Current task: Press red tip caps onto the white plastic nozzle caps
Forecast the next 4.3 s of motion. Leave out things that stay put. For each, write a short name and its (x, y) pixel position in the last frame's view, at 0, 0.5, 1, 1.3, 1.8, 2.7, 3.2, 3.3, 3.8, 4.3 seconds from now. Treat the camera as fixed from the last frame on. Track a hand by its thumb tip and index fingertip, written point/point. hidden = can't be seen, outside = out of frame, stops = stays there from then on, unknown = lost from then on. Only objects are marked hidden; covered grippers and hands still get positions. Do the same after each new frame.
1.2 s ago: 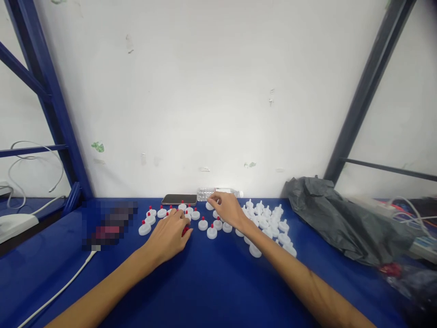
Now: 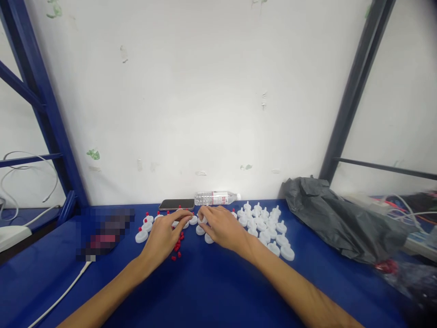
white nozzle cap: (203, 219) (198, 221) (191, 220) (193, 222) (218, 203) hidden hidden hidden hidden hidden
white nozzle cap: hidden hidden hidden hidden hidden (213, 204) (207, 217) (207, 218) (206, 223) (204, 222)
left hand: (191, 217)/(194, 218) (194, 218)/(195, 216) (196, 223)/(201, 216) (198, 224)/(202, 220) (184, 227)/(187, 232) (185, 237)/(183, 239) (181, 235)/(182, 238) (181, 237)/(182, 239) (186, 238)/(187, 237) (193, 227)/(198, 224)
right hand: (202, 223)/(200, 220) (198, 226)/(199, 227) (195, 229)/(192, 233) (194, 227)/(189, 226) (214, 198)/(218, 198) (211, 206)/(209, 200) (208, 223)/(201, 211) (208, 224)/(201, 214) (206, 228)/(197, 221) (206, 229)/(196, 214)

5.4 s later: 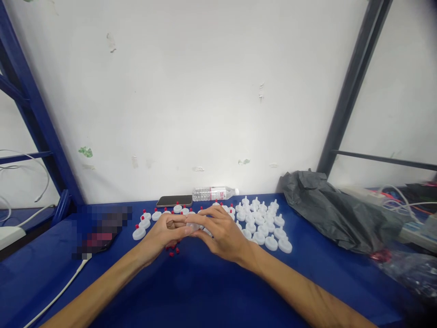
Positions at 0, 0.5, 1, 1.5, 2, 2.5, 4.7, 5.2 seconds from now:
white nozzle cap: (193, 226) (190, 221) (194, 218) (210, 202) (214, 212) stops
left hand: (195, 229)/(200, 226) (196, 232)/(200, 225) (194, 220)/(199, 215) (178, 222)/(180, 228) (179, 231)/(179, 234) (186, 222)/(189, 222) unknown
right hand: (191, 232)/(186, 220) (193, 231)/(188, 227) (197, 224)/(196, 221) (203, 197)/(207, 199) (235, 200)/(235, 205) (238, 210)/(241, 212) unknown

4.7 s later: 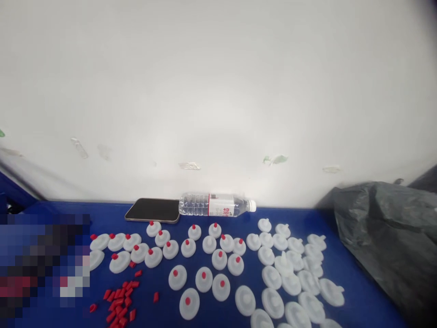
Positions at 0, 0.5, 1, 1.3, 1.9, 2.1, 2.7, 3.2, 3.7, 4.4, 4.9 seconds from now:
white nozzle cap: hidden hidden hidden hidden (202, 315) outside outside outside outside outside (142, 320)
red tip cap: hidden hidden hidden hidden (140, 318) outside outside outside outside outside (143, 303)

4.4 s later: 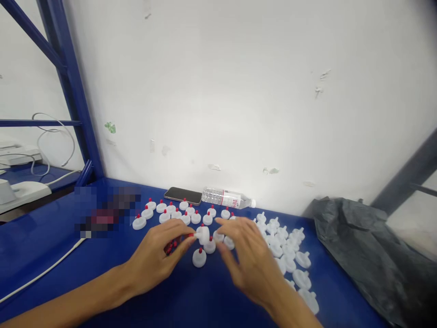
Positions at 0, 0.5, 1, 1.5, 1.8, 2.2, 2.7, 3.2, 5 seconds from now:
white nozzle cap: (203, 235) (190, 232) stops
white nozzle cap: hidden (243, 252) (243, 252) (239, 256) (230, 239) (218, 253) (216, 260) (212, 253) (199, 269)
red tip cap: (192, 235) (190, 225) stops
red tip cap: hidden hidden hidden hidden (190, 238) (201, 253) hidden hidden (198, 279)
left hand: (192, 238)/(197, 240) (186, 231)/(191, 231) (181, 237)/(177, 240) (178, 239)/(178, 243) (189, 240)/(194, 238) (194, 257)/(206, 252) (195, 271)/(209, 268) (195, 268)/(208, 261) unknown
right hand: (221, 242)/(216, 234) (240, 226)/(244, 234) (245, 239)/(234, 237) (238, 247)/(248, 258) (232, 242)/(233, 246) (212, 262)/(210, 245) (201, 272)/(209, 253) (206, 259)/(206, 240) (198, 276)/(192, 268)

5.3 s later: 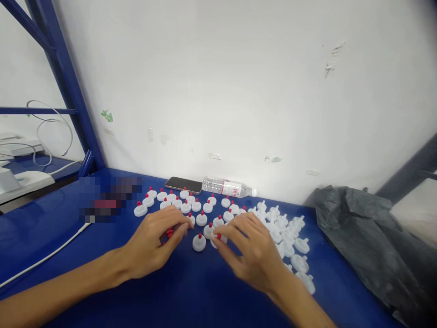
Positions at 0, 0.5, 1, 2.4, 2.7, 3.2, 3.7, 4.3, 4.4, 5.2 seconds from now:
white nozzle cap: (218, 240) (222, 252) stops
white nozzle cap: hidden hidden (254, 251) (217, 240) (214, 244) (210, 247) (204, 248) (198, 259) (197, 259) (235, 242)
red tip cap: (219, 236) (225, 246) stops
red tip cap: hidden hidden hidden (186, 236) (197, 237) (201, 245) (200, 262) (218, 248) (221, 246) (235, 233)
left hand: (185, 227)/(194, 230) (180, 235)/(170, 241) (181, 235)/(178, 240) (185, 241)/(187, 246) (193, 241)/(205, 240) (198, 249)/(211, 245) (198, 270)/(207, 234) (193, 286)/(208, 263) (194, 287)/(208, 267) (174, 235)/(160, 245)
right hand: (216, 238)/(214, 237) (229, 229)/(236, 236) (251, 247)/(260, 247) (208, 250)/(210, 239) (205, 257)/(207, 241) (202, 259)/(209, 254) (207, 259)/(198, 255) (199, 272)/(190, 268) (199, 276)/(188, 270) (234, 233)/(236, 237)

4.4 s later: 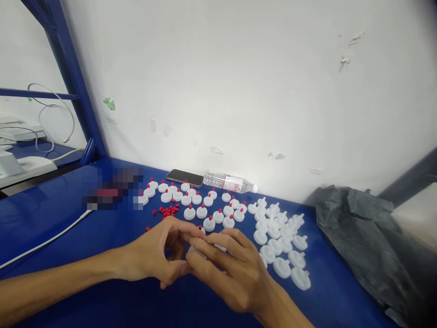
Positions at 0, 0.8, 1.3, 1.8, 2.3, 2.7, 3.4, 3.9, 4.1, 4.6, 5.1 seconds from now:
white nozzle cap: (197, 250) (234, 235) stops
white nozzle cap: hidden hidden (261, 227) (257, 228) (217, 231) (217, 237) (209, 235) (201, 235) (201, 235) (258, 206) (255, 208)
red tip cap: (220, 238) (235, 227) (235, 231) stops
red tip cap: hidden hidden hidden hidden hidden hidden (196, 232) (192, 239) (192, 239) (250, 203) (251, 204)
left hand: (193, 275)/(207, 257) (174, 225)/(160, 234) (184, 223)/(173, 229) (190, 220)/(195, 218) (190, 234)/(204, 228) (186, 235)/(204, 233) (190, 231)/(195, 241) (187, 235)/(191, 252) (190, 235)/(192, 252) (183, 210)/(180, 214) (176, 217)/(172, 221)
right hand: (198, 265)/(187, 259) (233, 226)/(236, 230) (258, 208)/(261, 213) (258, 223)/(260, 227) (208, 242)/(214, 225) (200, 245)/(211, 234) (206, 246)/(196, 239) (202, 253)/(195, 255) (203, 249)/(194, 248) (255, 205)/(250, 203) (254, 206)/(255, 213)

